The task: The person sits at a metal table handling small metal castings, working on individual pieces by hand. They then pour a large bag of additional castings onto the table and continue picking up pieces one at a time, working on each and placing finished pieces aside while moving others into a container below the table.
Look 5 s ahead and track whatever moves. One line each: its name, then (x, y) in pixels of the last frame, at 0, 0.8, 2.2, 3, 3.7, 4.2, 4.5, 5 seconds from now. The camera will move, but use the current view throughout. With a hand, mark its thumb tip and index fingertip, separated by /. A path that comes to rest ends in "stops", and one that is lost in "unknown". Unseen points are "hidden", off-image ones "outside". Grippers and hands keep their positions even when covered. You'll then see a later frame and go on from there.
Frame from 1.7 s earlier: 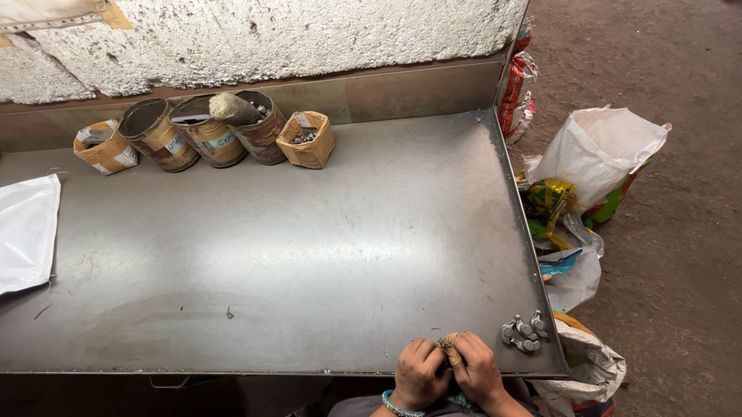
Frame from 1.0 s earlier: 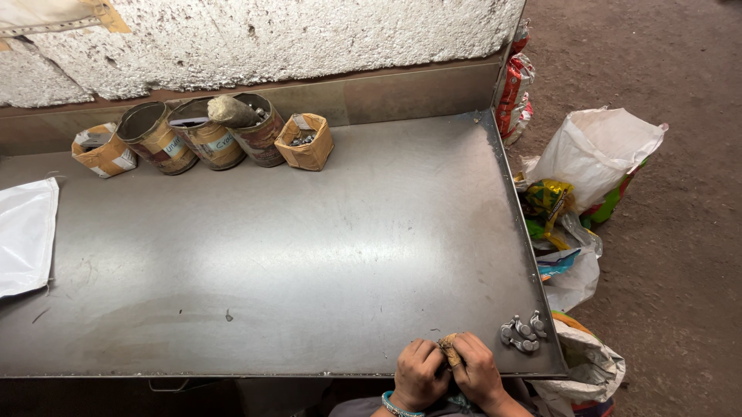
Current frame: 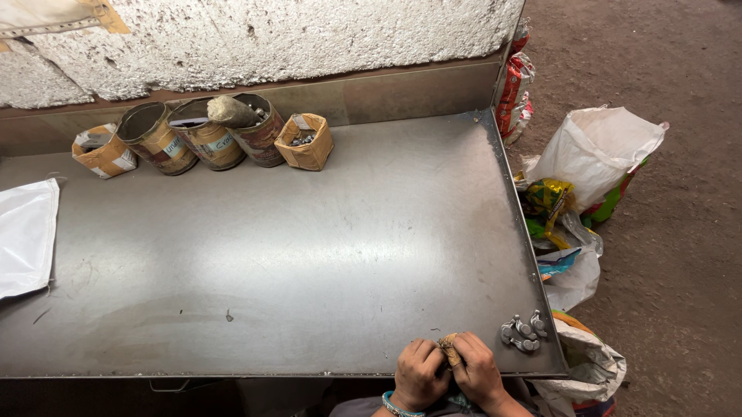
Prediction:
small metal casting: hidden hidden (306, 358) (281, 348) (303, 299) (303, 299) (303, 299) hidden
small metal casting: hidden hidden (217, 260) (217, 260) (104, 272) (202, 245) hidden hidden
small metal casting: hidden hidden (185, 243) (185, 243) (185, 243) (241, 241) hidden hidden
left hand: (443, 362)/(440, 360) (445, 363)/(442, 359) (449, 366)/(440, 358) (281, 355)/(267, 340) (140, 247)/(93, 257) (231, 228)/(212, 218) (303, 270)/(287, 249) (364, 201)/(322, 165)
right hand: (449, 348)/(449, 344) (449, 349)/(449, 344) (456, 342)/(451, 331) (413, 264)/(377, 293) (399, 255)/(360, 284) (394, 320)/(390, 307) (406, 353)/(401, 353) (416, 334)/(411, 333)

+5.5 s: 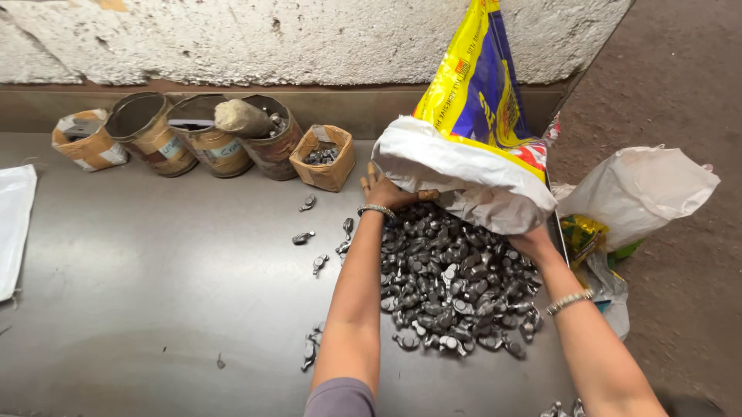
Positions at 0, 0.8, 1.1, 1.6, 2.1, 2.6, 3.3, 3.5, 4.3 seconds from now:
yellow and purple tile adhesive bag: (473, 133) (443, 156) (410, 206) (366, 172) (450, 182) (477, 198) (481, 210) (464, 224) (468, 167)
left hand: (445, 194)/(401, 150) (435, 249)/(415, 240) (415, 301)/(411, 262) (339, 193)/(234, 174) (356, 193)/(325, 178) (431, 252)/(358, 239) (391, 241)/(371, 219) (356, 236)/(340, 218) (340, 241)/(322, 226)
right hand: (488, 209)/(495, 191) (450, 234)/(458, 212) (447, 282)/(451, 256) (483, 257)/(482, 241) (467, 308)/(469, 288) (525, 237)/(587, 205) (561, 224)/(578, 204) (629, 214)/(563, 223) (598, 144)/(607, 143)

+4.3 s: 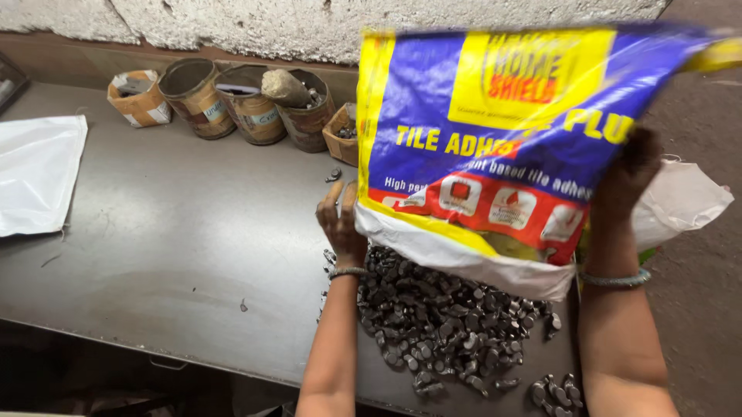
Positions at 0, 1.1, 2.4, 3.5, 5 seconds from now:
yellow and purple tile adhesive bag: (487, 151) (500, 171) (496, 152) (495, 204) (488, 216)
left hand: (366, 197)/(353, 179) (393, 170)/(391, 151) (410, 117)/(410, 102) (413, 208)/(386, 165) (425, 350)/(418, 332)
right hand: (609, 128)/(617, 127) (594, 135)/(593, 127) (361, 225)/(359, 216) (498, 338)/(486, 322) (453, 356)/(444, 326)

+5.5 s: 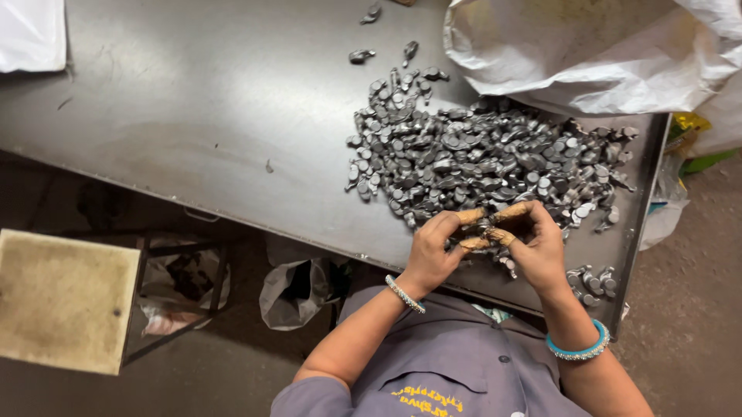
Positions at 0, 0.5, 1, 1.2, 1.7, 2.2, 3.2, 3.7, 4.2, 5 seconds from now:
small metal casting: (487, 225) (266, 255) (255, 310) hidden hidden hidden hidden hidden hidden hidden
small metal casting: hidden hidden hidden hidden (510, 232) (498, 249) hidden hidden hidden hidden
small metal casting: hidden hidden hidden hidden hidden hidden hidden hidden (496, 242) (510, 249)
left hand: (473, 241)/(475, 214) (281, 238)/(271, 241) (259, 291)/(252, 295) (255, 273)/(250, 274) (453, 236)/(455, 205) (489, 251)/(487, 236) (470, 269)/(460, 214) (462, 226)/(454, 186) (467, 229)/(457, 190) (496, 260)/(494, 230)
right hand: (495, 230)/(503, 214) (478, 217)/(474, 195) (487, 209)/(484, 197) (486, 206)/(486, 200) (522, 245)/(521, 224) (519, 252)/(509, 247) (501, 281)/(508, 250) (499, 248)/(499, 226) (500, 255)/(508, 232) (529, 255)/(527, 243)

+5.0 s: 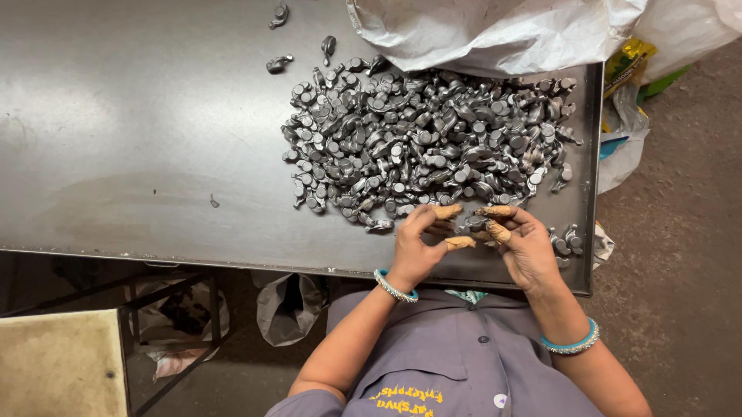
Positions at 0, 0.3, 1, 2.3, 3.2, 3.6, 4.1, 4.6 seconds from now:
small metal casting: (475, 222) (470, 225) (409, 216) hidden hidden hidden hidden hidden
handful of metal castings: hidden hidden hidden (411, 243) (414, 243) (413, 243) (415, 243) (437, 239)
small metal casting: hidden hidden hidden hidden (454, 214) (451, 229) (483, 234) hidden
left hand: (460, 240)/(452, 210) (453, 236)/(453, 219) (388, 206)/(401, 205) (411, 222)/(419, 220) (414, 217)/(424, 217) (414, 216)/(424, 215) (415, 218)/(427, 214) (423, 203)/(446, 218)
right hand: (494, 225)/(491, 213) (491, 225)/(486, 216) (446, 244)/(457, 230) (463, 228)/(465, 214) (457, 223)/(459, 208) (446, 241)/(454, 221) (494, 223)/(480, 219) (474, 223)/(468, 200)

